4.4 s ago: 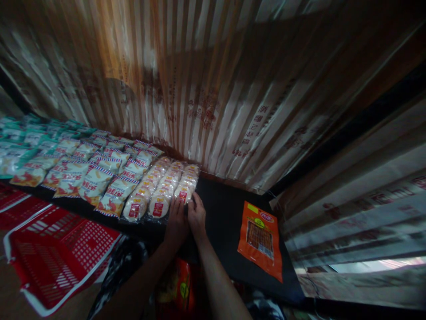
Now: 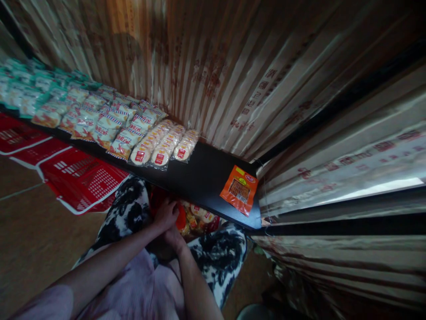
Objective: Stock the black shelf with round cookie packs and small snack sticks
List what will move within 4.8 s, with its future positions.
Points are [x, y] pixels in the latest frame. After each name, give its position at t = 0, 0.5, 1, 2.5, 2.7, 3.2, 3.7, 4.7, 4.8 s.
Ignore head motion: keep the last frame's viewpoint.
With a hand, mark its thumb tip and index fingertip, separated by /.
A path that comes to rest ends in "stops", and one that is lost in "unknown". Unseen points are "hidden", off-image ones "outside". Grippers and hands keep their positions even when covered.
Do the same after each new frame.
round cookie pack with red label: hidden hidden [181, 210] [176, 214] [177, 215] stops
orange snack stick packet: [177, 217] [173, 225] hidden hidden hidden hidden hidden hidden hidden
left hand: [176, 210]/[180, 204] [180, 209]/[181, 212] [176, 219]/[178, 222] [172, 215]/[173, 212] [173, 217]/[175, 215] [175, 219]/[178, 220] [173, 219]/[176, 215] stops

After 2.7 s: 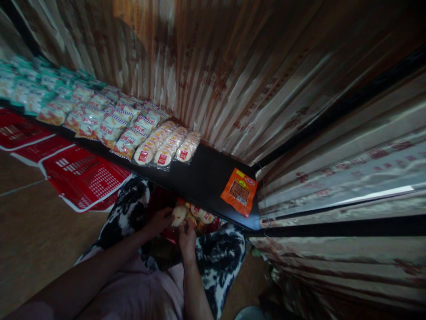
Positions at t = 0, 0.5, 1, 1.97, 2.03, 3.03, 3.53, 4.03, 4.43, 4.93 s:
left hand: [174, 217]/[176, 215] [176, 219]/[180, 219] [175, 219]/[177, 215] [174, 220]/[177, 214] [173, 219]/[176, 213] [173, 216]/[175, 215] [170, 208]/[171, 207] [169, 206]/[169, 203] [168, 204]/[169, 201] [169, 201]/[169, 199]

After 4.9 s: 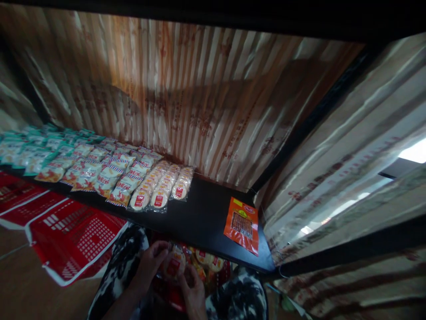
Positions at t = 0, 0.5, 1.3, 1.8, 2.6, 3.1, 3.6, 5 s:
round cookie pack with red label: [174, 265] [180, 248] [182, 219] [181, 211] [180, 203] [179, 200] [179, 197] [177, 197]
left hand: [168, 251]/[169, 248] [169, 244]/[170, 243] [170, 219]/[173, 217] [170, 216]/[174, 210] [173, 215]/[179, 208] stops
right hand: [180, 272]/[179, 269] [186, 253]/[185, 255] [188, 226]/[187, 223] [187, 216]/[186, 215] [186, 207]/[185, 206] [186, 205]/[185, 203] [185, 204]/[185, 202] [191, 222]/[188, 216]

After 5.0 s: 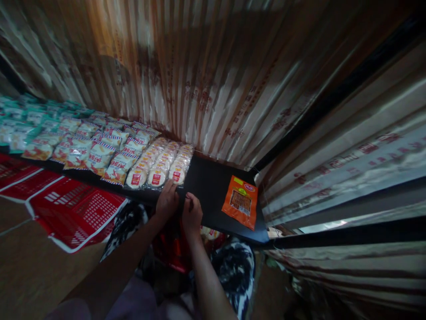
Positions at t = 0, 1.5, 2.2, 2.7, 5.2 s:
round cookie pack with red label: hidden hidden [202, 233] [198, 238] [194, 244]
left hand: [175, 193]/[178, 185] [195, 232]/[200, 229] [197, 236]/[200, 231] [189, 246]/[193, 246] [190, 241]/[191, 236]
right hand: [190, 201]/[187, 195] [206, 233]/[207, 224] [201, 239]/[206, 229] unknown

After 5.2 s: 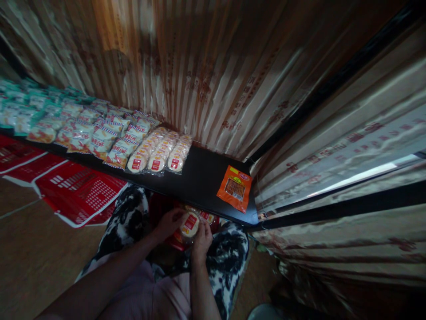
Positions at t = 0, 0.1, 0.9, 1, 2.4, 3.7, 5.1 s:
round cookie pack with red label: [190, 223] [189, 223] [177, 222] [177, 224] [186, 212] [172, 211] [169, 212]
left hand: [186, 219]/[187, 216] [185, 219]/[186, 215] [178, 212]/[180, 206] [179, 214]/[181, 207] [180, 208]/[180, 204] [171, 203]/[175, 201] [170, 204]/[174, 202]
right hand: [201, 223]/[199, 218] [201, 223]/[198, 217] [188, 221]/[187, 213] [188, 221]/[186, 213] [192, 219]/[193, 216] [175, 225]/[176, 219] [167, 226]/[170, 212]

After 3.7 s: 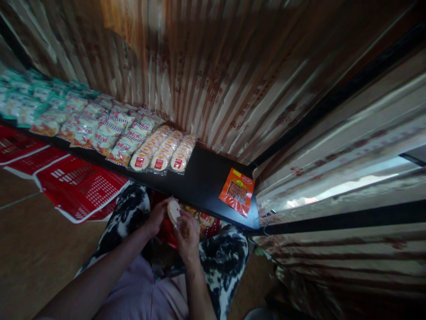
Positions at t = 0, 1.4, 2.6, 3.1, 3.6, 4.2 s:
round cookie pack with red label: [174, 212] [171, 213] [178, 206] [175, 204] [176, 199] [178, 188]
left hand: [174, 204]/[177, 202] [173, 205]/[176, 203] [174, 200]/[173, 198] [171, 198]/[170, 196] [168, 195]/[169, 191] [167, 189]/[169, 184]
right hand: [177, 226]/[178, 221] [169, 226]/[172, 213] [186, 212]/[186, 208] [181, 211]/[183, 204] [182, 205]/[184, 197] [184, 194]/[186, 188]

